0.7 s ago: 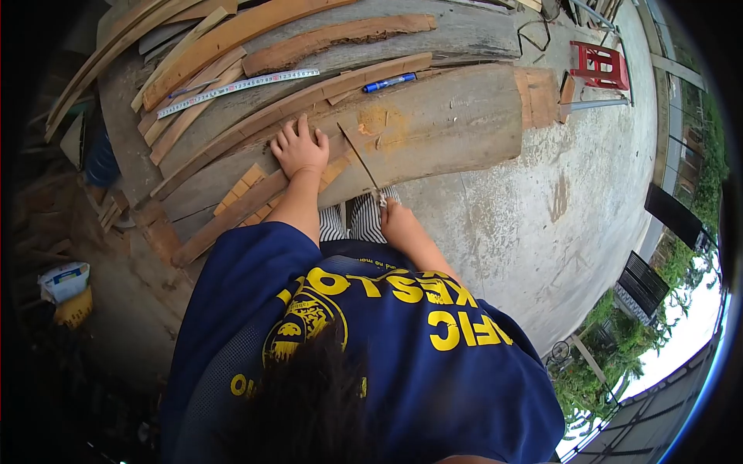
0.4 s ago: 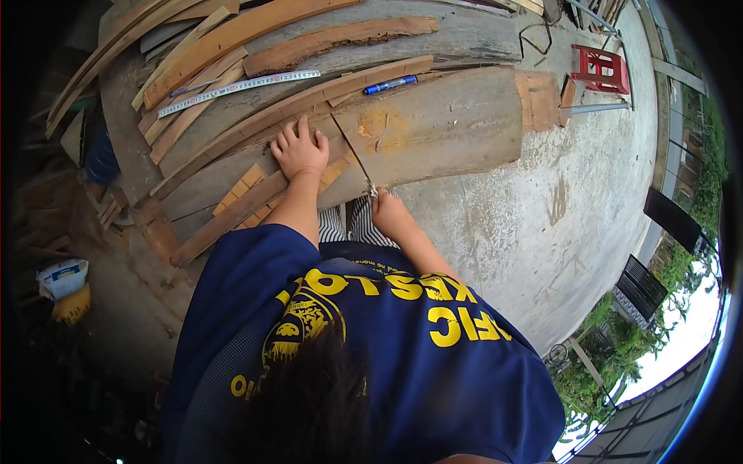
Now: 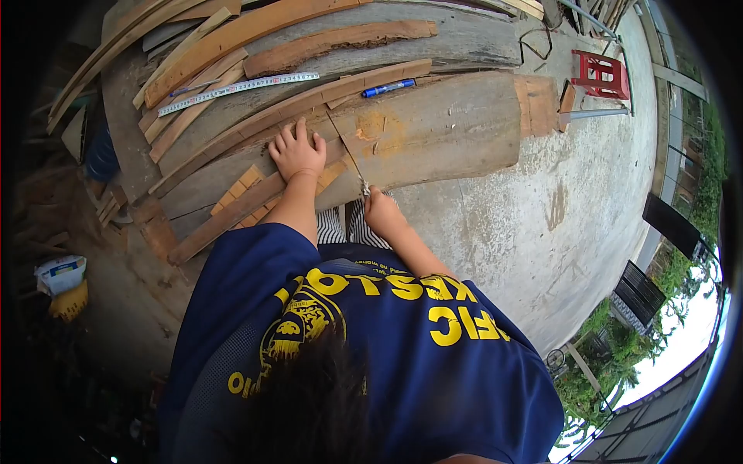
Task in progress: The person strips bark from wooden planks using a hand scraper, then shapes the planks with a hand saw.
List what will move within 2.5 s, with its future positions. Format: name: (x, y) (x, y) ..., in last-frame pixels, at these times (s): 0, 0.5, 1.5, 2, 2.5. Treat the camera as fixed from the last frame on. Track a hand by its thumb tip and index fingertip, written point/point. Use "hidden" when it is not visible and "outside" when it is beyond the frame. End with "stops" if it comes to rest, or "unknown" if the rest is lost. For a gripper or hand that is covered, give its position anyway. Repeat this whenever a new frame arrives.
small hand saw with a thin blade: (351, 155) (354, 159) (358, 161) (348, 146) (404, 191)
right hand: (368, 199)/(371, 198) (371, 200)/(374, 202) (376, 200)/(381, 203) (365, 187)/(371, 191) (416, 242)/(423, 245)

